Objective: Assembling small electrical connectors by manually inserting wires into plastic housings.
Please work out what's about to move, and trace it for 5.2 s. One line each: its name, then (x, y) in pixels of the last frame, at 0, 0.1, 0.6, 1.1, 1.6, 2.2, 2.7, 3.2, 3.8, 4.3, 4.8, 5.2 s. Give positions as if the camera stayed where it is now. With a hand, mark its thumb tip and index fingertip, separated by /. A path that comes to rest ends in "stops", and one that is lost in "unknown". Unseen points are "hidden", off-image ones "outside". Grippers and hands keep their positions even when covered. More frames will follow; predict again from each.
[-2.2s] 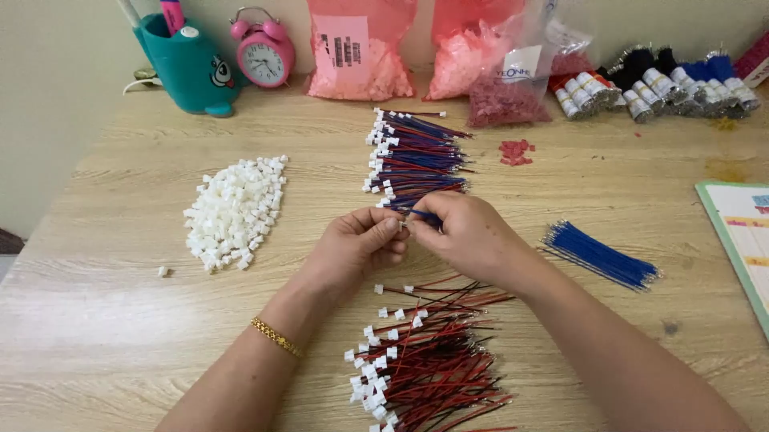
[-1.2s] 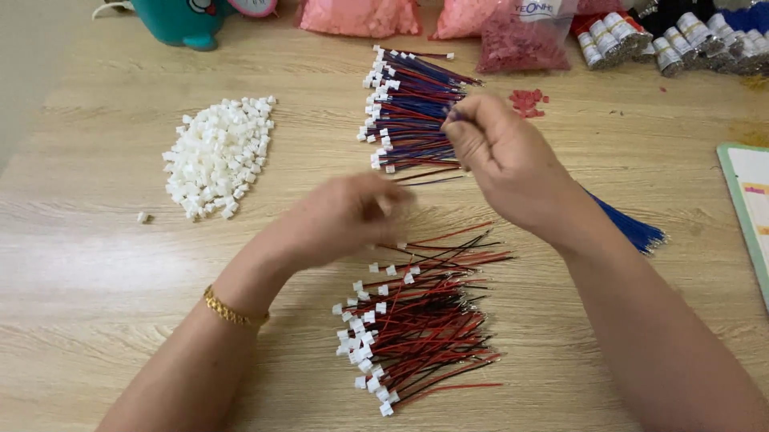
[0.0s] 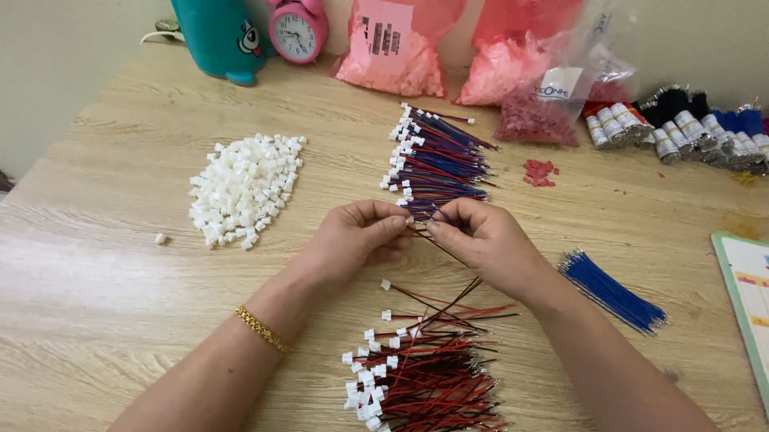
small bunch of blue wires: (445, 216) (443, 218) (436, 225) (444, 227) (448, 227) (444, 228) (441, 219) (459, 291) (504, 259) (498, 267) (507, 255) (524, 256)
white connector with red and black wires: (433, 240) (429, 238) (418, 229) (417, 227) (417, 225) (418, 225) (423, 229) (433, 232) (450, 224) (451, 217) (452, 217) (439, 196)
left hand: (405, 221)/(408, 215) (405, 223)/(409, 216) (404, 219)/(409, 218) (402, 218)/(408, 218) (398, 216)/(405, 217) (402, 217)/(408, 218) (410, 215)/(411, 217) (396, 198)/(397, 198) (417, 198)/(418, 196) (415, 187)/(416, 185) (417, 196)/(416, 193) (416, 178)/(415, 173)
right hand: (433, 232)/(430, 229) (436, 232)/(432, 229) (431, 235)/(427, 239) (431, 230)/(427, 240) (429, 227)/(428, 236) (426, 226)/(426, 235) (435, 217)/(425, 225) (458, 289)/(453, 290) (479, 274)/(481, 265) (487, 280)/(481, 271) (482, 271)/(493, 279) (505, 259)/(513, 279)

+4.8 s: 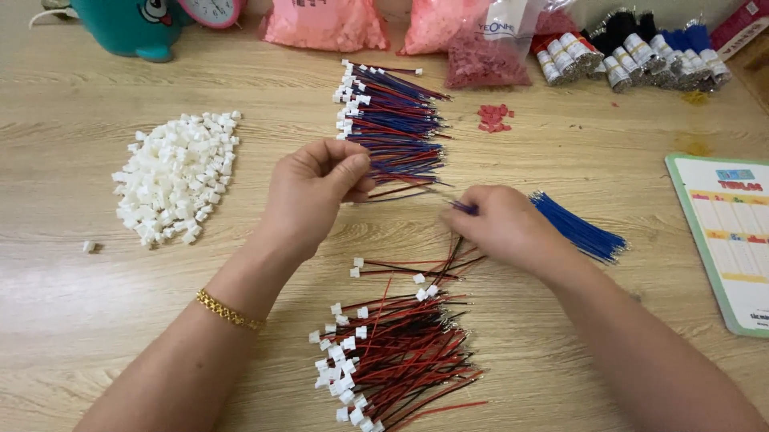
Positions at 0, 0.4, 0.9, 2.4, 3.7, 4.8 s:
small bunch of blue wires: (466, 208) (483, 206) (446, 257) (400, 173) (393, 171) (373, 157)
white connector with red and black wires: (402, 175) (387, 156) hidden hidden hidden hidden
white connector with red and black wires: (392, 263) (392, 263) (396, 264) (371, 189) (369, 190) hidden
white connector with red and black wires: (389, 272) (389, 272) (392, 268) (395, 216) (398, 217) (365, 190)
white connector with red and black wires: (457, 269) (458, 261) (438, 276) (450, 263) stops
white connector with red and black wires: (440, 262) (440, 256) (430, 263) (392, 265) stops
white connector with red and black wires: (440, 276) (436, 265) (426, 274) (392, 274) stops
left hand: (363, 158)/(363, 156) (360, 138)/(358, 134) (398, 246)/(400, 239) (355, 174)/(365, 176) (359, 179)/(365, 177) (349, 178)/(359, 167)
right hand: (442, 227)/(456, 234) (464, 212)/(475, 231) (443, 278)/(439, 268) (389, 181)/(387, 179) (377, 183)/(383, 187) (379, 154)/(373, 156)

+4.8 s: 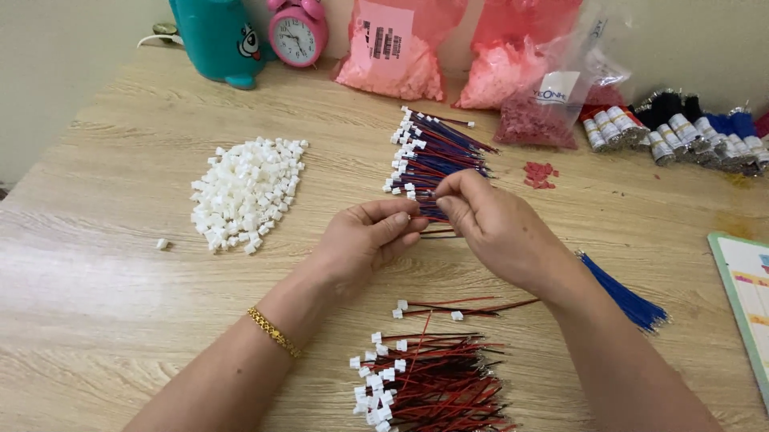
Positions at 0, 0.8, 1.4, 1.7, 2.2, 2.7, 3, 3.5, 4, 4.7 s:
small bunch of blue wires: (437, 202) (439, 225) (438, 228) (440, 228) (441, 227) hidden hidden hidden hidden hidden
small bunch of blue wires: hidden hidden hidden hidden hidden hidden hidden hidden (602, 278) (630, 258)
white connector with red and black wires: (427, 230) (429, 232) (427, 233) (426, 233) (427, 233) (426, 233) (439, 199) hidden hidden hidden
left hand: (408, 216)/(416, 206) (419, 230)/(417, 210) (415, 231)/(413, 211) (413, 232)/(414, 212) (411, 231)/(411, 213) (418, 228)/(416, 213) (431, 216)/(420, 194) (414, 256)/(420, 240) (406, 319)/(416, 287) (401, 313)/(411, 300)
right hand: (445, 200)/(437, 200) (445, 227)/(448, 226) (439, 231)/(443, 230) (439, 230)/(444, 231) (434, 230)/(444, 231) (433, 231)/(437, 234) (442, 191)/(445, 190) (597, 246)/(595, 247) (601, 284)/(613, 290) (636, 264)/(641, 277)

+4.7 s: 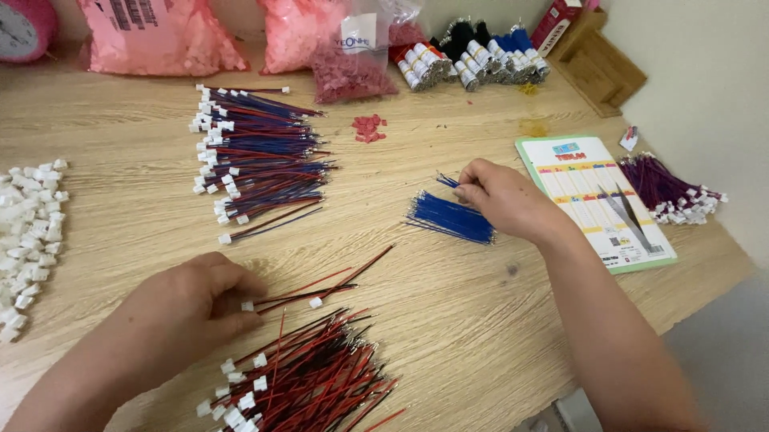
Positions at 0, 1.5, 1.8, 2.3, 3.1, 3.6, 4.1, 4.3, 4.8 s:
small bunch of blue wires: (454, 184) (285, 189) (293, 192) (290, 181) (263, 177) (261, 179) (259, 183) (257, 184) (256, 191)
white connector with red and black wires: (353, 276) (353, 276) (353, 278) (326, 262) (261, 212) (243, 204) stops
left hand: (254, 321)/(265, 301) (292, 303)/(289, 275) (322, 316)/(306, 300) (285, 260)/(287, 267) (231, 198)/(235, 195) (216, 193)/(231, 192) (217, 196)/(234, 195) (218, 197)/(233, 196) (225, 198)/(237, 197)
right hand: (460, 188)/(466, 197) (263, 199)/(270, 202) (270, 203)/(277, 201) (273, 193)/(277, 205) (242, 188)/(242, 190) (244, 199)/(246, 193) (242, 199)/(244, 194) (241, 197)/(242, 192) (246, 199)/(248, 197)

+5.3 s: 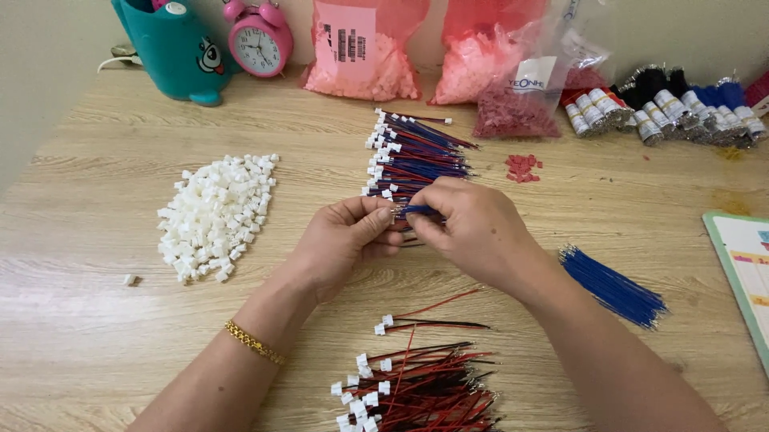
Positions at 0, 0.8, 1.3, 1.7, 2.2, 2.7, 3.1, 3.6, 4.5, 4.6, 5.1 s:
small bunch of blue wires: (422, 211) (429, 202) (479, 148) (449, 178) (431, 197) (426, 212) (432, 209) (444, 200) (432, 203) (432, 204) (429, 213)
white connector with red and black wires: (400, 218) (410, 209) (422, 200) hidden hidden hidden hidden hidden hidden hidden hidden
white connector with red and black wires: (424, 310) (424, 310) (424, 310) (427, 306) (431, 284) (432, 236) (428, 238) (408, 223) stops
left hand: (390, 209)/(395, 211) (401, 204)/(405, 202) (400, 207)/(405, 185) (401, 328)/(396, 312) (398, 291)/(401, 285) (404, 220)/(402, 215) (403, 221)/(401, 215) (394, 225)/(398, 210) (388, 211)/(402, 204) (387, 209)/(401, 203) (394, 215)/(405, 210)
right hand: (413, 217)/(413, 214) (419, 209)/(417, 210) (466, 153)/(461, 153) (438, 184)/(449, 201) (431, 199)/(422, 205) (422, 216)/(414, 219) (419, 218)/(417, 223) (422, 216)/(420, 212) (420, 216)/(418, 208) (421, 218)/(417, 210) (415, 220)/(412, 215)

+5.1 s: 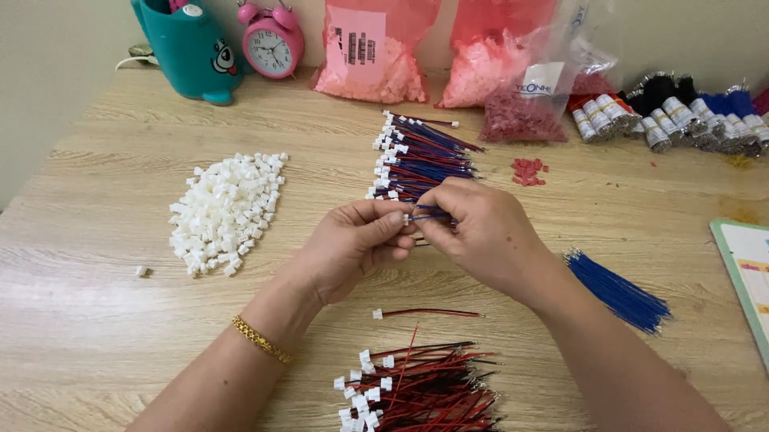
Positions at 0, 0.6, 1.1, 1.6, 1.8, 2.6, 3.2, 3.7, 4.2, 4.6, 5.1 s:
small bunch of blue wires: (435, 212) (525, 128) (455, 188) (442, 196) (446, 197) (447, 200) (446, 201) (441, 202) (437, 204) (432, 209) (442, 201)
white connector with red and black wires: (413, 222) (426, 194) hidden hidden hidden hidden hidden hidden hidden hidden hidden
white connector with red and black wires: (424, 311) (424, 311) (426, 311) (416, 240) (420, 236) (420, 238) (417, 237) (409, 214) stops
left hand: (400, 214)/(410, 210) (398, 186)/(398, 158) (381, 322)/(381, 313) (393, 223)/(399, 211) (408, 213)/(407, 207) (403, 206)/(409, 206) (399, 204)/(406, 201) (392, 206)/(402, 195) (392, 209)/(400, 196) (399, 210)/(406, 200) (398, 204)/(405, 199)
right hand: (421, 220)/(418, 215) (506, 134)/(494, 129) (441, 196)/(440, 202) (429, 203)/(426, 212) (431, 202)/(425, 211) (422, 209)/(420, 209) stops

